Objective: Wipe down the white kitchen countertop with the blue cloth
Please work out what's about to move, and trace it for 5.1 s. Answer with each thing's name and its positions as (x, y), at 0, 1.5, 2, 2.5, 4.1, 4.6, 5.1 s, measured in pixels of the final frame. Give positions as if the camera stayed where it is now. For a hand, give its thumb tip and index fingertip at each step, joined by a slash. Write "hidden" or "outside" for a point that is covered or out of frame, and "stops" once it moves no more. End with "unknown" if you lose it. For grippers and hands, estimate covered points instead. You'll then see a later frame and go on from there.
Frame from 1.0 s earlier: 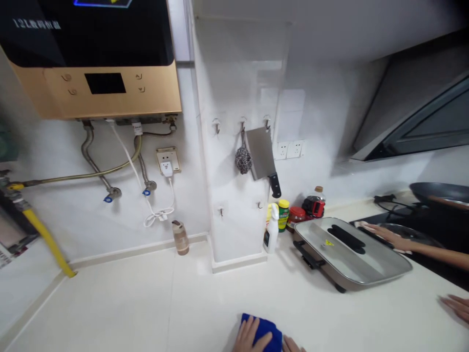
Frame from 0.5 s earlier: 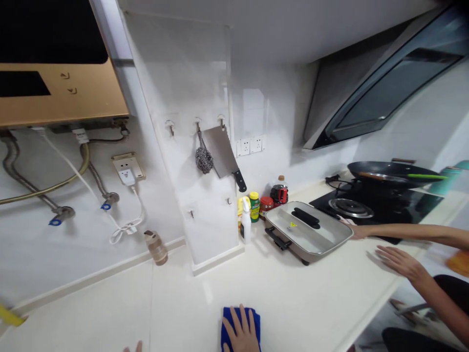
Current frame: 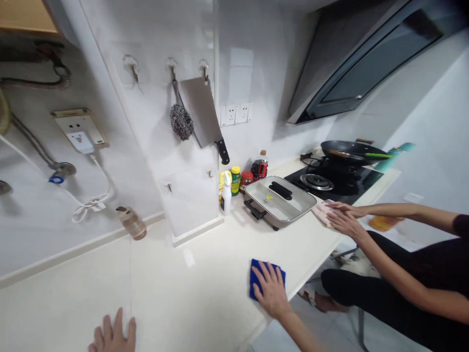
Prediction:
blue cloth: (267, 282) (261, 294) (251, 247) (198, 258) (161, 244) (160, 240) (163, 280)
right hand: (258, 285)/(253, 269) (251, 303)/(244, 284) (240, 246)/(245, 235) (185, 262)/(192, 245) (153, 252)/(151, 238) (151, 245)/(151, 234) (149, 296)/(150, 274)

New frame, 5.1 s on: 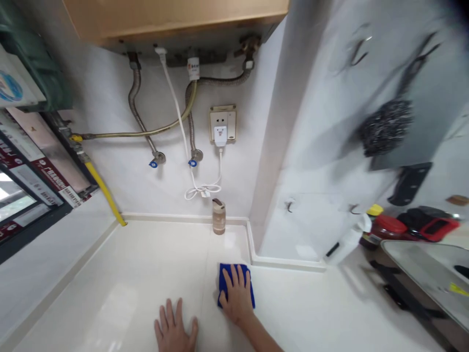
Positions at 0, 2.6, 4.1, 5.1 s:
blue cloth: (236, 286) (309, 299) outside outside
left hand: (190, 320)/(179, 301) (207, 322)/(193, 303) outside/(296, 344) outside/(283, 338)
right hand: (220, 293)/(224, 270) (291, 294)/(298, 276) outside/(312, 327) outside

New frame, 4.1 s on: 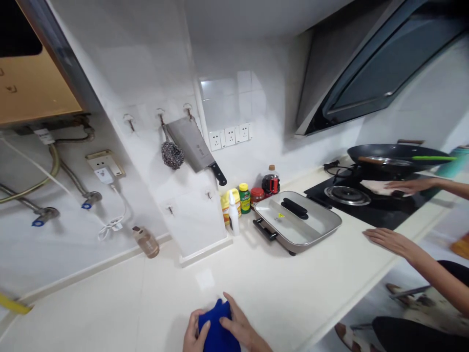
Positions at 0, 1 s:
blue cloth: (218, 330) (207, 337)
left hand: (207, 321)/(205, 315) (194, 330)/(194, 317)
right hand: (222, 321)/(223, 295) (218, 325)/(215, 314)

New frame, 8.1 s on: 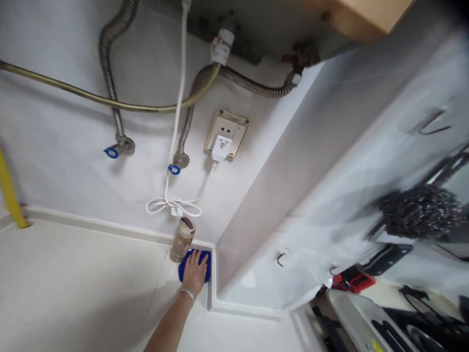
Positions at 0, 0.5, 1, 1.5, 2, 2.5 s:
blue cloth: (195, 266) (187, 320) outside outside outside hidden
left hand: (204, 265)/(207, 256) (197, 324)/(204, 304) outside outside outside unknown

